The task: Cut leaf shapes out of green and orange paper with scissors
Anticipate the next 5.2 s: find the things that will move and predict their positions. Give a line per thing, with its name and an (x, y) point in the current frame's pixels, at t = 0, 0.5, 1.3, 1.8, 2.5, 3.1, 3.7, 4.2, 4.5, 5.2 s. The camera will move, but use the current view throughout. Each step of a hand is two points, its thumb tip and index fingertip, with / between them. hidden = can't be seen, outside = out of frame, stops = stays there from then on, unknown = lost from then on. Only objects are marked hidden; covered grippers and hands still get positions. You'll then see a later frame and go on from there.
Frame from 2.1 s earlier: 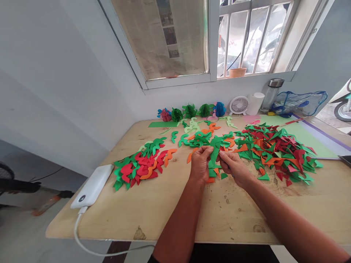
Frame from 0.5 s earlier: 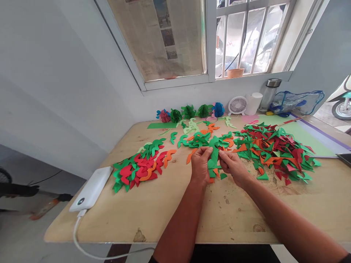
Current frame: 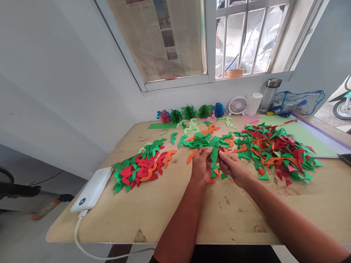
right hand: (218, 152)/(219, 163) (219, 152)/(219, 164) (220, 151)/(227, 164) (219, 152)/(225, 164) (218, 152)/(225, 163) (219, 151)/(221, 164) stops

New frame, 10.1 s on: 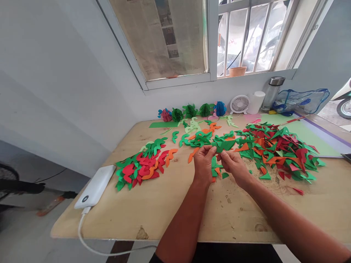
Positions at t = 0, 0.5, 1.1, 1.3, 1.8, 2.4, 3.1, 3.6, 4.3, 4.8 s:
small dark scissors: (219, 156) (220, 155) (221, 152) (221, 156) (234, 151) (225, 153) (229, 149) (230, 148) (220, 152) (221, 155)
green paper piece: (220, 146) (220, 146) (220, 146) (221, 148) (215, 145) (216, 148) (219, 147) (221, 147) (210, 141) (216, 144)
left hand: (218, 146)/(215, 151) (219, 147)/(215, 151) (222, 147)/(217, 152) (220, 148)/(217, 152) (214, 148)/(209, 147) (213, 147)/(211, 145) (217, 145)/(215, 150) (222, 148)/(218, 153) (210, 144)/(208, 149) (215, 146)/(213, 152)
right hand: (220, 151)/(220, 163) (220, 150)/(220, 162) (222, 150)/(220, 161) (222, 150)/(221, 161) (232, 141)/(229, 151) (216, 156)/(223, 162) (220, 151)/(226, 157) (222, 150)/(228, 155) (220, 148)/(218, 160) (220, 149)/(219, 162)

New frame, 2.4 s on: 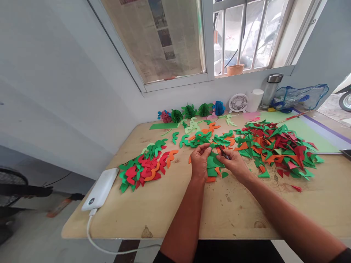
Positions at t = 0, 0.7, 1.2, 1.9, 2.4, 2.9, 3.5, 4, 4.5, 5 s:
small dark scissors: (224, 153) (227, 149) (229, 148) (219, 152) stops
green paper piece: (214, 148) (218, 148) (220, 147) (209, 142) (214, 144) stops
left hand: (212, 148)/(210, 146) (215, 146)/(214, 151) (220, 148)/(217, 153) (209, 145)/(207, 149) (214, 146)/(212, 152) stops
right hand: (215, 156)/(222, 162) (219, 152)/(224, 157) (220, 150)/(227, 155) (219, 149)/(217, 161) (218, 150)/(219, 162) stops

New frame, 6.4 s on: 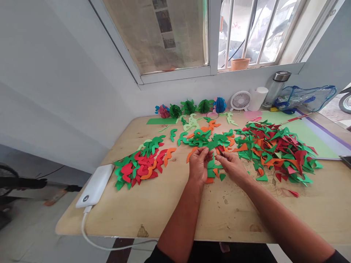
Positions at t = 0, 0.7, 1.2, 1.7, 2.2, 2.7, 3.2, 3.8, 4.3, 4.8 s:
small dark scissors: (217, 153) (231, 150) (219, 156) (220, 153) (220, 154) (220, 153) (219, 153) (219, 154) (219, 154) (230, 151)
green paper piece: (212, 147) (222, 146) (211, 145) (214, 144) (214, 145) (214, 144) (215, 144) (215, 144) (214, 145) (220, 149)
left hand: (211, 149)/(207, 150) (222, 154)/(219, 157) (212, 148)/(209, 151) (214, 149)/(211, 152) (214, 149)/(211, 153) (215, 149)/(211, 152) (215, 151)/(212, 153) (216, 151)/(212, 153) (214, 150)/(210, 152) (221, 153)/(217, 157)
right hand: (215, 155)/(220, 163) (222, 151)/(226, 156) (220, 151)/(218, 164) (219, 151)/(217, 164) (220, 151)/(218, 164) (219, 151)/(219, 165) (218, 152)/(219, 165) (219, 152)/(219, 165) (220, 150)/(219, 164) (221, 153)/(224, 157)

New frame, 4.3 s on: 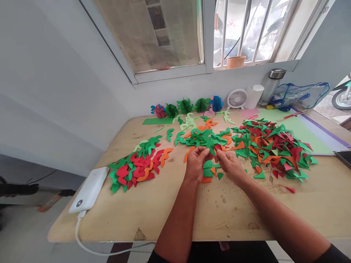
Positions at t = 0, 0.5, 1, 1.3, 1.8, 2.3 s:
small dark scissors: (216, 153) (227, 150) (227, 150) (229, 150) (225, 152) (240, 146)
green paper piece: (211, 144) (217, 148) (217, 148) (218, 148) (214, 149) (203, 144)
left hand: (211, 149)/(208, 151) (218, 152)/(214, 156) (217, 151)/(214, 156) (219, 151)/(215, 156) (219, 151)/(213, 157) (211, 147)/(209, 152)
right hand: (217, 149)/(217, 163) (218, 152)/(221, 156) (217, 153)/(222, 156) (219, 152)/(223, 156) (214, 155)/(220, 160) (231, 143)/(233, 148)

